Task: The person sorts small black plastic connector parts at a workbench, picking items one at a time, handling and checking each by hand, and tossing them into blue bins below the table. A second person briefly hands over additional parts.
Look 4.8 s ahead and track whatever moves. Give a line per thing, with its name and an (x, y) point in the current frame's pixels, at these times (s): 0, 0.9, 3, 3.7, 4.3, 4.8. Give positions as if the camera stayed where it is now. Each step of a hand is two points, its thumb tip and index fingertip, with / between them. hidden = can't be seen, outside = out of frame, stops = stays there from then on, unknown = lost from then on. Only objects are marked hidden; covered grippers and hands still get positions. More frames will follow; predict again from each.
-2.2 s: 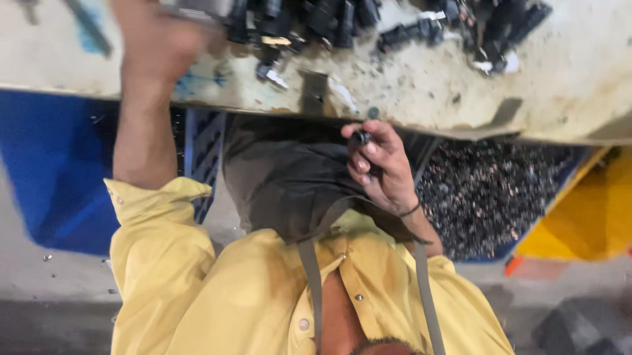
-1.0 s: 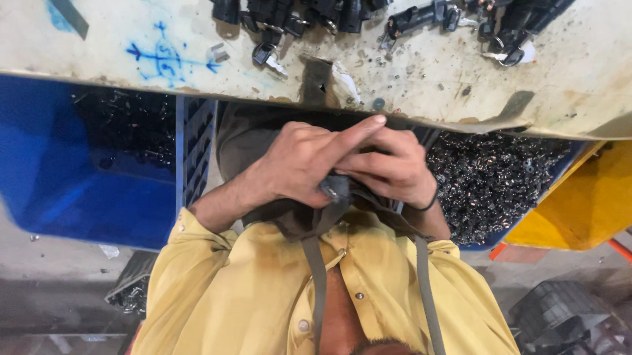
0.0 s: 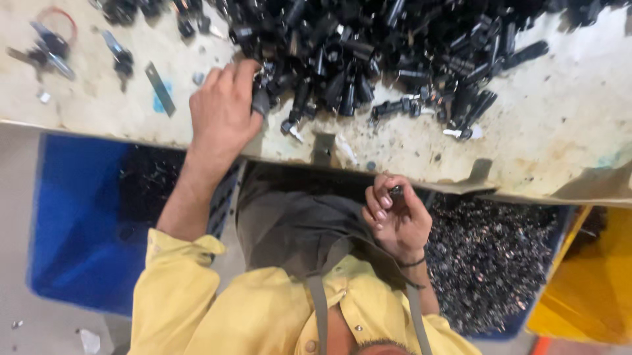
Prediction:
black cylindrical lock housing: (259, 77) (332, 200) (399, 115) hidden hidden hidden
black cylindrical lock housing: hidden hidden hidden hidden (255, 118) (343, 196)
handful of small black contact connectors: (395, 193) (375, 179) (420, 211) (391, 182) (374, 195) (361, 187)
left hand: (256, 99)/(254, 66) (347, 204)/(341, 187) (386, 135)/(387, 109) (191, 177)/(178, 176) (274, 130)/(268, 111) (346, 192)/(352, 184)
right hand: (409, 186)/(389, 187) (392, 179)/(375, 163) (440, 213)/(425, 201) (410, 168)/(393, 167) (392, 190)/(384, 186) (379, 181)/(374, 180)

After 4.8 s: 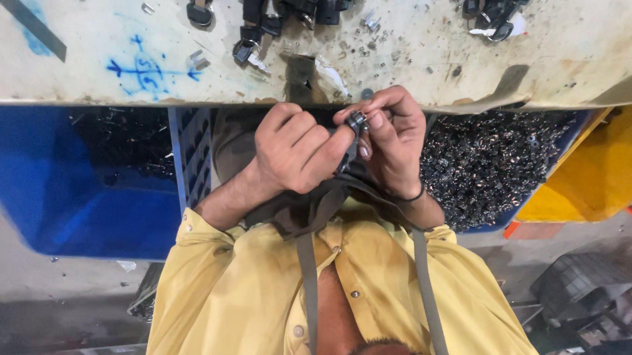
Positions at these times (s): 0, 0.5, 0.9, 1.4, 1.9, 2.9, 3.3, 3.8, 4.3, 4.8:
black cylindrical lock housing: (334, 143) (334, 163) (321, 155) hidden hidden hidden hidden hidden hidden hidden
black cylindrical lock housing: hidden hidden hidden hidden outside (309, 139) (347, 154) (293, 149) hidden hidden
handful of small black contact connectors: (357, 122) (362, 114) (367, 108) (373, 100) (387, 119) (437, 112) hidden hidden hidden hidden
left hand: (337, 135)/(345, 128) (353, 171)/(351, 97) (306, 171)/(317, 117) (148, 129)/(111, 112) outside (332, 147)/(324, 112) (359, 169)/(372, 101) (283, 159)/(277, 112) (179, 101)/(74, 101) outside
right hand: (380, 114)/(374, 110) (343, 163)/(351, 154) (328, 168)/(320, 156) (389, 107)/(373, 76) (406, 125)/(391, 103) (456, 112)/(453, 99) (359, 156)/(368, 148) (358, 159)/(356, 148) (475, 128)/(523, 147) (480, 126)/(510, 131)

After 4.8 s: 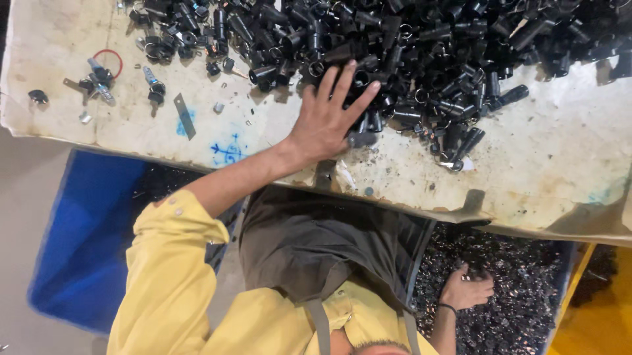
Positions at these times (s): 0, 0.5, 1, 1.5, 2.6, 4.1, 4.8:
black cylindrical lock housing: hidden (354, 86) (359, 112) (351, 234) (359, 241) hidden hidden
black cylindrical lock housing: hidden hidden hidden hidden hidden (305, 129) (345, 222)
handful of small black contact connectors: (476, 276) (490, 301) (472, 242) (392, 224) (388, 262) (385, 222) (386, 221)
left hand: (353, 123)/(376, 81) (348, 87)/(373, 65) (368, 130)/(370, 100) (368, 238)/(368, 219) (358, 258)/(382, 201) (263, 140)/(269, 118) (345, 218)/(347, 196)
right hand: (469, 254)/(496, 261) (511, 275)/(508, 272) (490, 243)/(483, 238) (393, 220)/(390, 221) (358, 247)/(370, 239) (397, 215)/(393, 201) (381, 213)/(380, 201)

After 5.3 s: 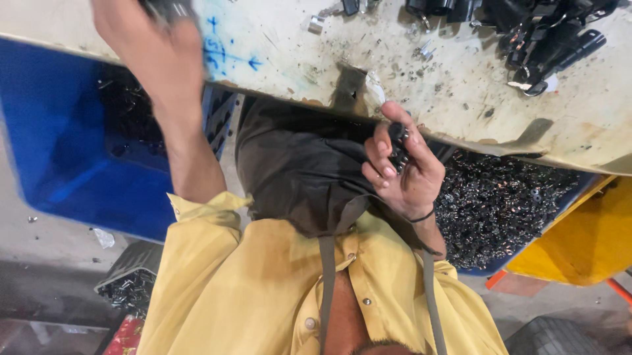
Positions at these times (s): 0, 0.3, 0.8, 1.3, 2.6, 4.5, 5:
black cylindrical lock housing: (163, 6) (327, 140) (357, 178) hidden hidden hidden hidden
black cylindrical lock housing: hidden hidden hidden hidden hidden outside (332, 128)
handful of small black contact connectors: (398, 143) (403, 157) hidden hidden (404, 148) (445, 143) (416, 136)
left hand: (193, 16)/outside (346, 143)/(354, 94) (361, 191)/(402, 124) (348, 207)/(400, 134) outside outside (360, 131)/(353, 108)
right hand: (415, 138)/(390, 109) (421, 163)/(410, 142) (370, 182)/(374, 172) (365, 186)/(363, 177) (420, 153)/(418, 140) (464, 147)/(451, 121) (439, 149)/(429, 125)

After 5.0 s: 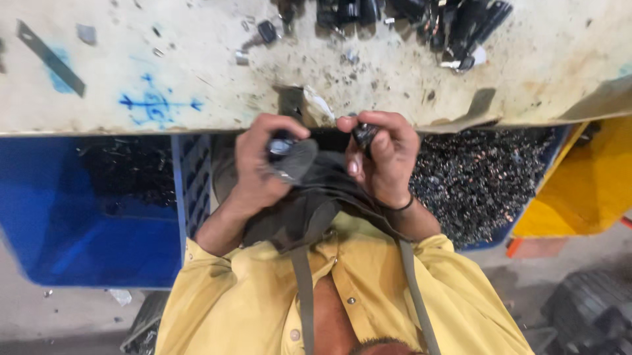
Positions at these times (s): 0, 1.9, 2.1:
handful of small black contact connectors: (364, 134) (381, 122) (375, 113)
right hand: (387, 141)/(374, 121) (402, 128)/(385, 101) (398, 125)/(387, 96)

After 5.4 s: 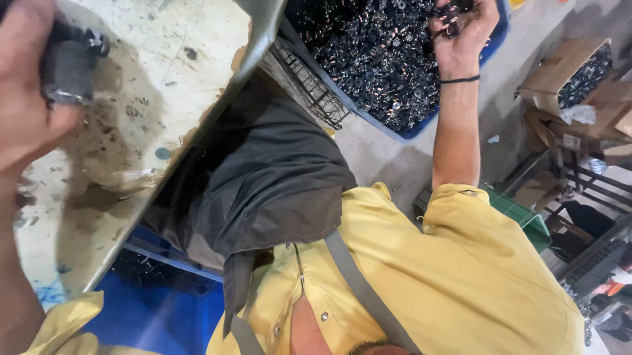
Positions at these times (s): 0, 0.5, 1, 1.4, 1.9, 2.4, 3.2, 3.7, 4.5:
black cylindrical lock housing: (69, 41) (53, 44) (117, 208) (110, 217) (231, 172) hidden hidden hidden hidden
handful of small black contact connectors: hidden (438, 21) (372, 37) (425, 1) (275, 139) (238, 137) (181, 132) (190, 132) hidden
left hand: (74, 71)/(63, 29) (88, 89)/(62, 30) (96, 228)/(60, 183) (148, 204)/(123, 201) (254, 175)/(210, 127) (256, 210)/(194, 141) (57, 273)/(15, 302) outside (231, 222)/(157, 184)

